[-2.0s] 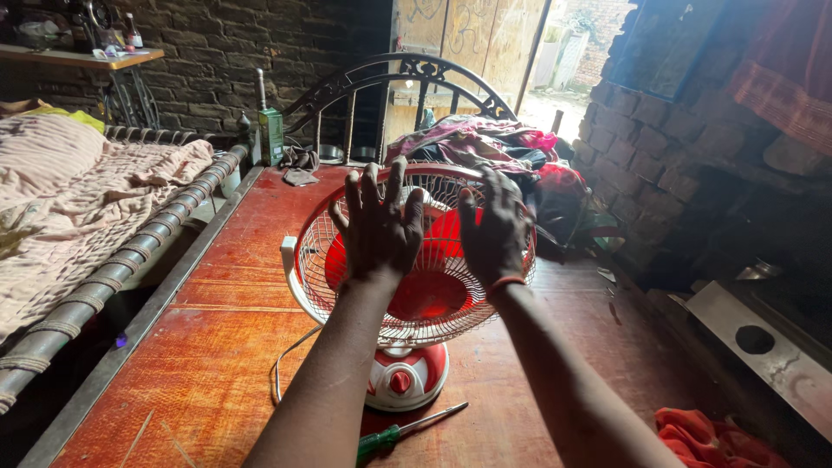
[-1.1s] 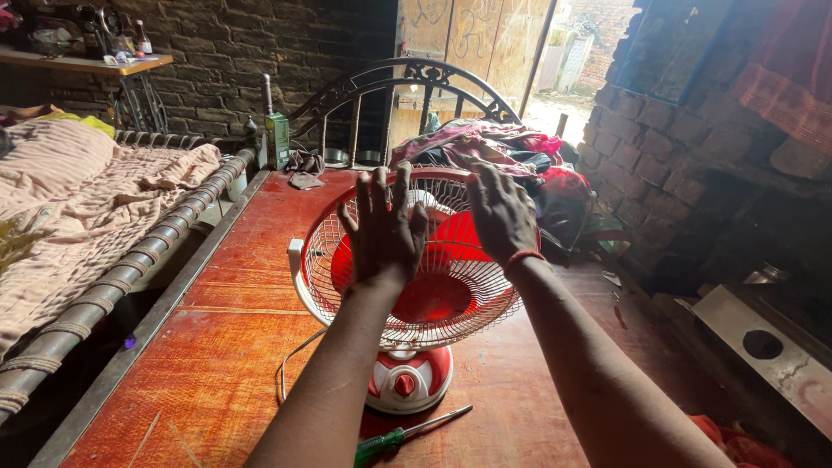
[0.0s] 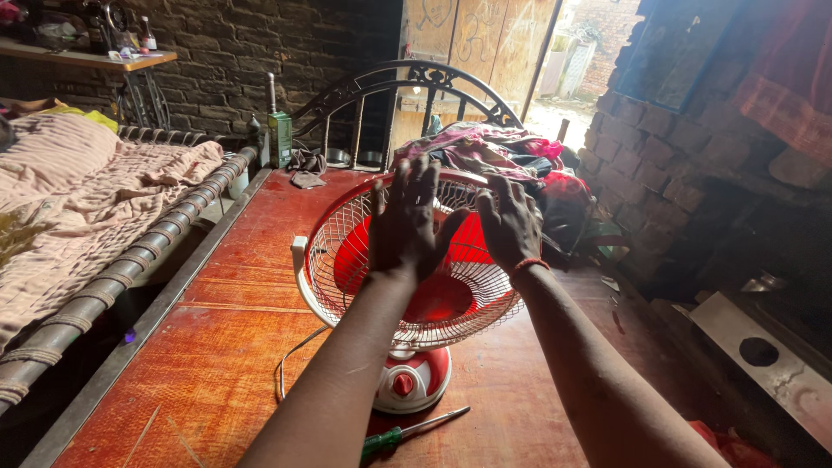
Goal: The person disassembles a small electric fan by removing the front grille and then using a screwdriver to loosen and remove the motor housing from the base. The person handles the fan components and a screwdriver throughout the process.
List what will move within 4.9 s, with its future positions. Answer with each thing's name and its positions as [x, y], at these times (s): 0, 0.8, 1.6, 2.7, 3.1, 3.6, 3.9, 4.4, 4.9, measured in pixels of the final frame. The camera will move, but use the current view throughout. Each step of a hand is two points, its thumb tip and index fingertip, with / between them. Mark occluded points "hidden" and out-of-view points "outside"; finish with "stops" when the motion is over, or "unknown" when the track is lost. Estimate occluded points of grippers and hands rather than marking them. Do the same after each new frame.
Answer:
left hand: [468, 206]/[430, 157] [368, 216]/[324, 201] [423, 202]/[347, 177] [454, 212]/[419, 159] [429, 229]/[363, 173] [392, 237]/[317, 214] [407, 222]/[332, 197] [486, 223]/[437, 165] [472, 238]/[439, 164]

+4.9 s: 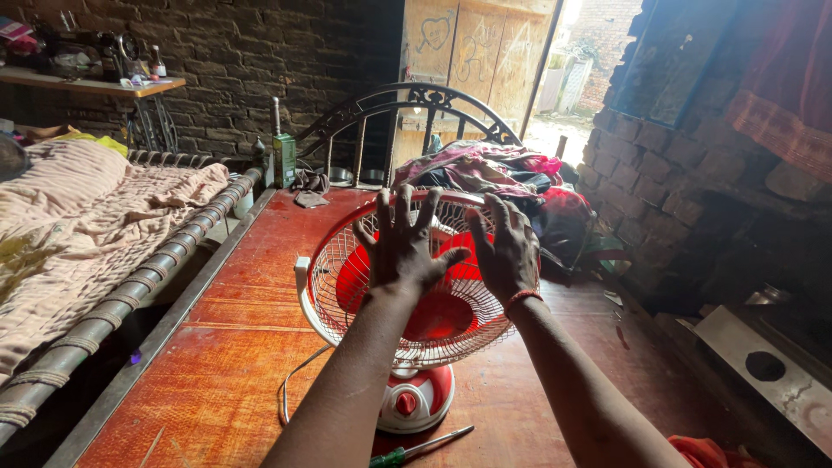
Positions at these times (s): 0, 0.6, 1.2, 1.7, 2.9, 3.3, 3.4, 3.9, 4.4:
left hand: [469, 256]/[436, 184] [448, 282]/[433, 188] [439, 282]/[433, 189] [441, 288]/[432, 193] [430, 282]/[431, 190] [433, 283]/[432, 190] [435, 286]/[430, 192] [434, 285]/[431, 191] [427, 281]/[431, 190]
right hand: [470, 216]/[489, 196] [438, 222]/[449, 187] [441, 232]/[466, 188] [450, 268]/[497, 203] [437, 256]/[474, 211] [443, 265]/[475, 214] [444, 265]/[474, 214] [449, 267]/[488, 218] [453, 278]/[479, 235]

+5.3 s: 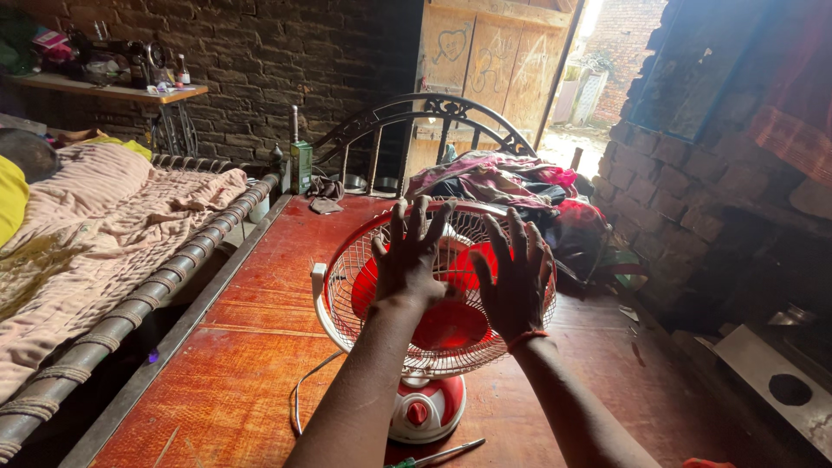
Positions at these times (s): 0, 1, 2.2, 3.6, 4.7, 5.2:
left hand: [458, 292]/[449, 196] [462, 267]/[446, 197] [447, 296]/[445, 204] [430, 267]/[363, 212] [433, 202]/[428, 197] [414, 199]/[416, 195]
right hand: [472, 254]/[488, 217] [467, 263]/[488, 219] [477, 251]/[504, 213] [464, 235]/[512, 196] stops

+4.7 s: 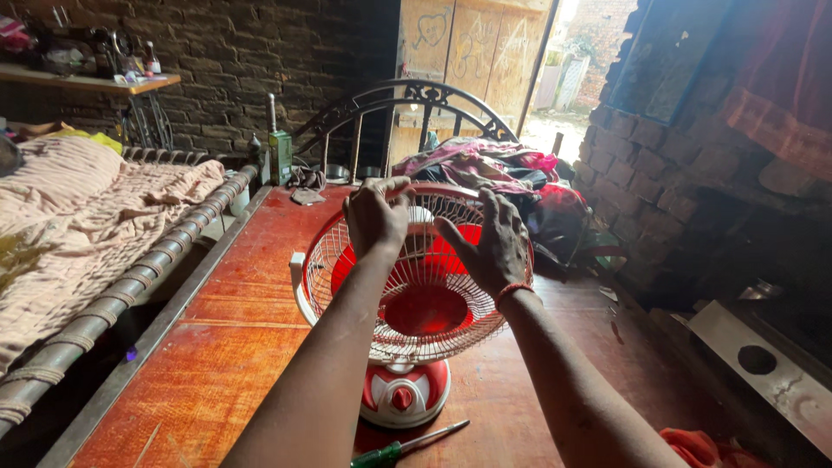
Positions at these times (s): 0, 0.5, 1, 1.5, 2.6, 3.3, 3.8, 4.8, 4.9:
left hand: [410, 191]/[405, 186] [391, 188]/[393, 184] [365, 201]/[349, 196] [331, 221]/[304, 234] [449, 242]/[414, 197] [420, 248]/[372, 204] [409, 254]/[356, 215] [396, 312]/[360, 272] [398, 328]/[364, 286]

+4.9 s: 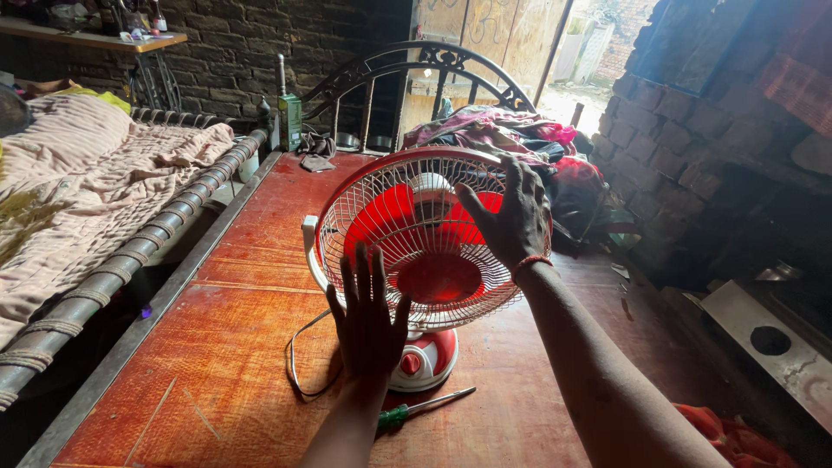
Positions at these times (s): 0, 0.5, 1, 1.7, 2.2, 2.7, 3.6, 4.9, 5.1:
left hand: [408, 295]/[375, 251] [398, 273]/[356, 240] [394, 294]/[370, 238] [378, 303]/[376, 249] [377, 303]/[376, 249] [379, 304]/[375, 249] [375, 302]/[377, 250] [402, 355]/[391, 310] [411, 348]/[398, 312]
right hand: [459, 193]/[508, 155] [455, 201]/[511, 158] [441, 268]/[483, 223] [435, 363]/[442, 307] [418, 363]/[419, 322] [429, 341]/[436, 311] [433, 336]/[433, 322] [437, 308]/[433, 307] [436, 311]/[433, 306]

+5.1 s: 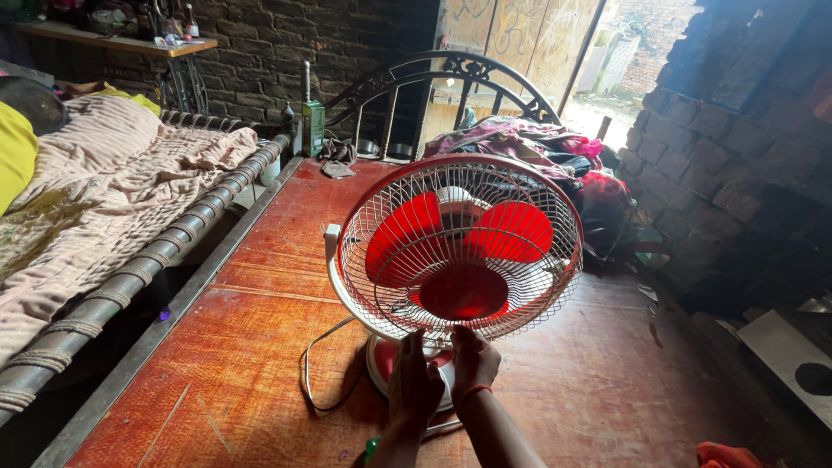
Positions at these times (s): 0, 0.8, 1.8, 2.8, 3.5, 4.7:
left hand: [432, 368]/[420, 329] [443, 354]/[430, 320] [424, 312]/[425, 305] [419, 286]/[423, 281] [414, 289]/[420, 285] [415, 306]/[422, 302]
right hand: [458, 330]/[455, 324] [450, 337]/[450, 348] [472, 324]/[463, 325] [479, 327]/[462, 335] [471, 342]/[466, 343] [463, 335]/[460, 336]

